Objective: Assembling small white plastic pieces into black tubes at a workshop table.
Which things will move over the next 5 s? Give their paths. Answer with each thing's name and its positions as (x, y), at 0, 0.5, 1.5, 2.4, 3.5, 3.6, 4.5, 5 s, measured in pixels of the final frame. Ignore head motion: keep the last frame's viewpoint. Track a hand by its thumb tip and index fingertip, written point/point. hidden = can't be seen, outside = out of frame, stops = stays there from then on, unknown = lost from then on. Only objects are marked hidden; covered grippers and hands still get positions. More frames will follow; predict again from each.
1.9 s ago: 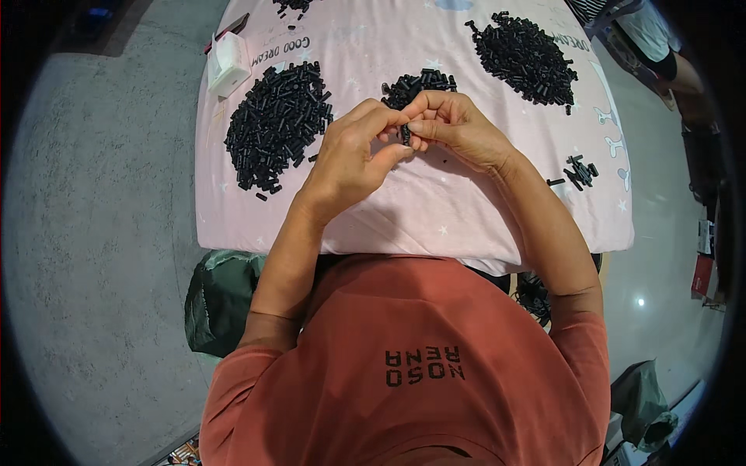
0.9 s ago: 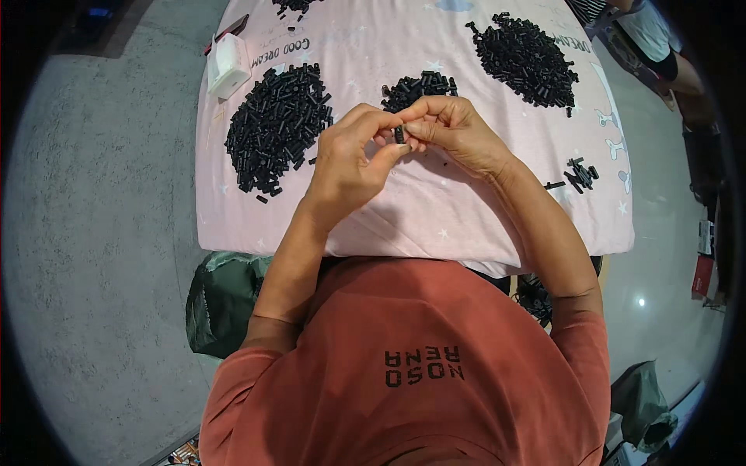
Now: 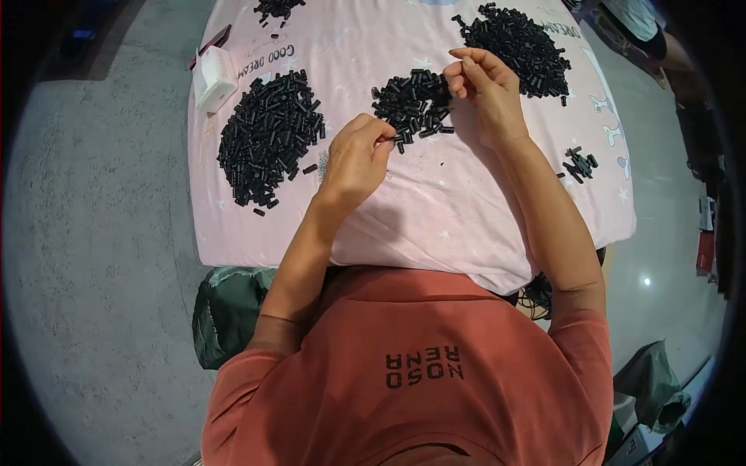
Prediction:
small pile of black plastic parts: (414, 105) (426, 105) (426, 109) (412, 123) (396, 131) stops
black plastic tube: hidden hidden hidden (382, 88) (407, 106) (406, 106) (402, 119) (394, 139)
left hand: (385, 140)/(388, 133) (403, 105)/(406, 94) (410, 80)/(413, 72) (383, 92)/(388, 84) (339, 151)/(343, 144) (334, 160)/(337, 154) (356, 150)/(356, 148) (382, 150)/(382, 145)
right hand: (464, 59)/(450, 53) (469, 61)/(455, 52) (451, 79)/(441, 58) (443, 71)/(422, 59) (414, 102)/(402, 97) (414, 102)/(403, 98) (407, 115)/(398, 114) (401, 134)/(392, 135)

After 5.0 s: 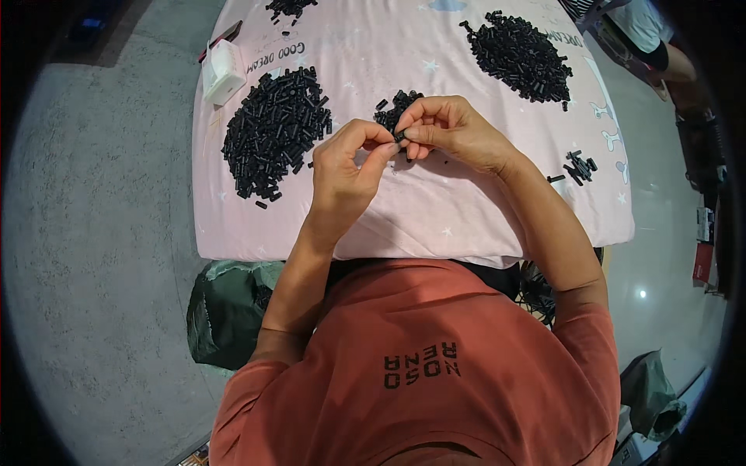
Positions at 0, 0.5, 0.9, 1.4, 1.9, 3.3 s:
black plastic tube: (400, 136) (418, 107) (423, 97) (414, 114) (408, 126) (404, 130)
thin black plastic insert: hidden (401, 150) (398, 151) (396, 133) stops
right hand: (407, 131)/(398, 132) (425, 101)/(414, 102) (429, 93)/(420, 93) (421, 109)/(411, 110) (413, 119)/(404, 122) (407, 120)/(400, 128)

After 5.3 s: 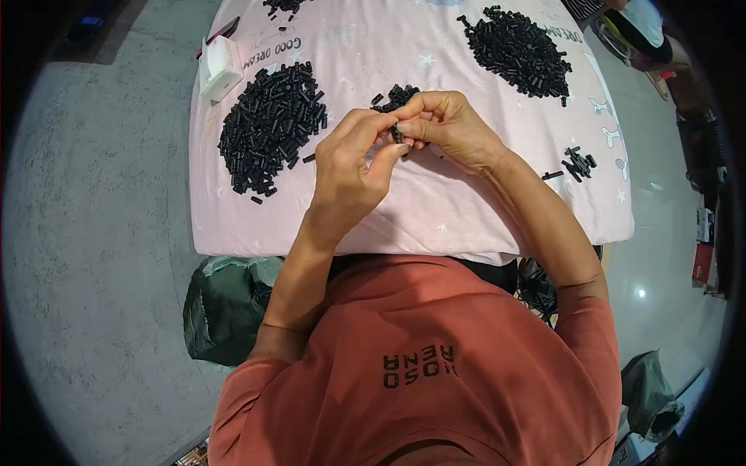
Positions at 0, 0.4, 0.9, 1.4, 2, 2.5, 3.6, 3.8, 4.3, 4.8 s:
black plastic tube: (396, 135) (378, 121) hidden hidden hidden hidden hidden hidden hidden hidden
left hand: (398, 144)/(399, 120) (376, 130)/(373, 113) (327, 123)/(320, 109) (340, 119)/(344, 109) (386, 128)/(386, 119) (385, 128)/(387, 116) (328, 129)/(330, 122) (328, 136)/(330, 130) (353, 130)/(353, 125) (382, 127)/(380, 123)
right hand: (399, 124)/(393, 124) (404, 110)/(389, 105) (433, 74)/(423, 75) (438, 71)/(429, 72) (430, 78)/(419, 78) (402, 122)/(393, 113) (401, 127)/(393, 117) (406, 118)/(399, 110) stops

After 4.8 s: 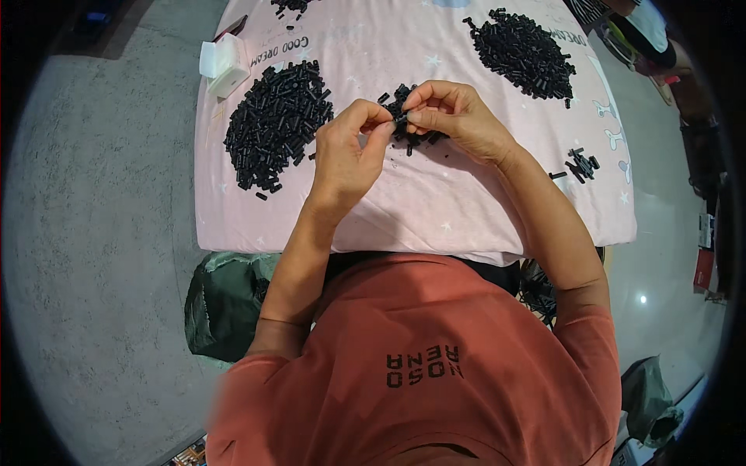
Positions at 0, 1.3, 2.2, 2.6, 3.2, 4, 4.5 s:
black plastic tube: (401, 118) (417, 95) (407, 109) (405, 113) (403, 117) (406, 134) (407, 138)
thin black plastic insert: (409, 150) (408, 149) (395, 121) (398, 121) (398, 123) hidden hidden
left hand: (387, 125)/(385, 121) (404, 152)/(403, 145) (394, 131)/(392, 117) (394, 129)/(392, 120) (393, 128)/(394, 127) (406, 153)/(406, 116) (409, 153)/(412, 124)
right hand: (412, 116)/(403, 109) (424, 94)/(417, 88) (416, 106)/(407, 101) (415, 108)/(405, 104) (411, 113)/(403, 110) (413, 127)/(394, 104) (411, 132)/(397, 114)

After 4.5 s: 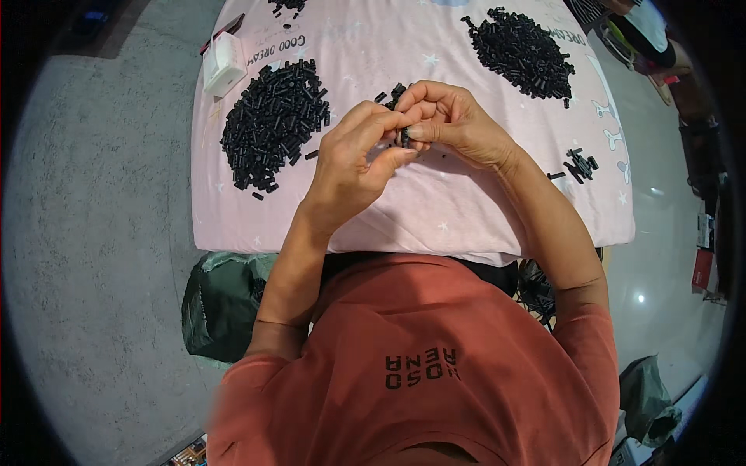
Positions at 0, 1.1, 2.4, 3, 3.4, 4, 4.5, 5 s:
black plastic tube: (404, 137) (298, 103) hidden hidden hidden hidden hidden hidden
black plastic tube: hidden hidden (400, 114) (400, 118) (408, 102) (416, 88) (410, 93) (403, 106)
left hand: (407, 153)/(409, 123) (307, 114)/(302, 99) (397, 127)/(397, 105) (395, 130)/(395, 111) (377, 119)/(372, 101) (350, 125)/(353, 118) (372, 113)/(373, 107) (393, 115)/(396, 103)
right hand: (408, 131)/(395, 113) (448, 66)/(438, 62) (413, 110)/(404, 102) (408, 113)/(401, 102) (411, 107)/(406, 99) (423, 88)/(407, 85) (417, 93)/(403, 91) (409, 104)/(405, 102)

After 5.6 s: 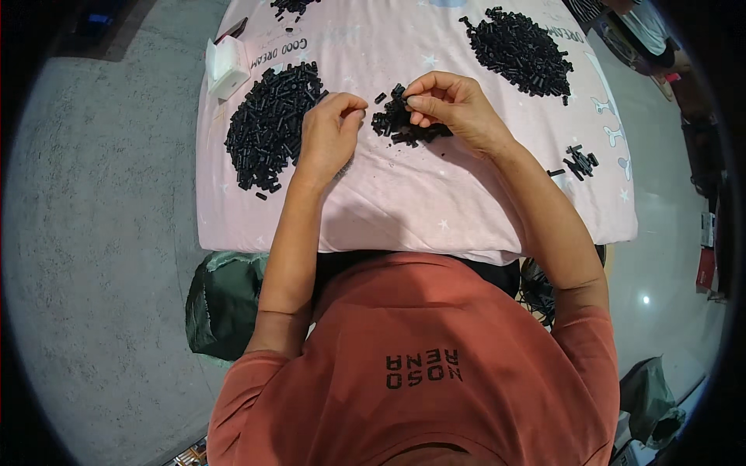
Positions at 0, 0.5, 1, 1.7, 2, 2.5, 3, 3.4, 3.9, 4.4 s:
black plastic tube: (404, 100) (406, 101) (405, 102) (405, 103) (406, 102) (403, 105) (401, 107) (398, 113) (397, 118) (401, 110)
left hand: (358, 113)/(362, 107) (370, 118)/(372, 114) (375, 118)/(376, 114) (370, 146)/(367, 138) (329, 134)/(332, 128) (337, 141)/(338, 138) (343, 134)/(344, 130) (379, 124)/(377, 118) (388, 123)/(384, 121) (363, 146)/(360, 142)

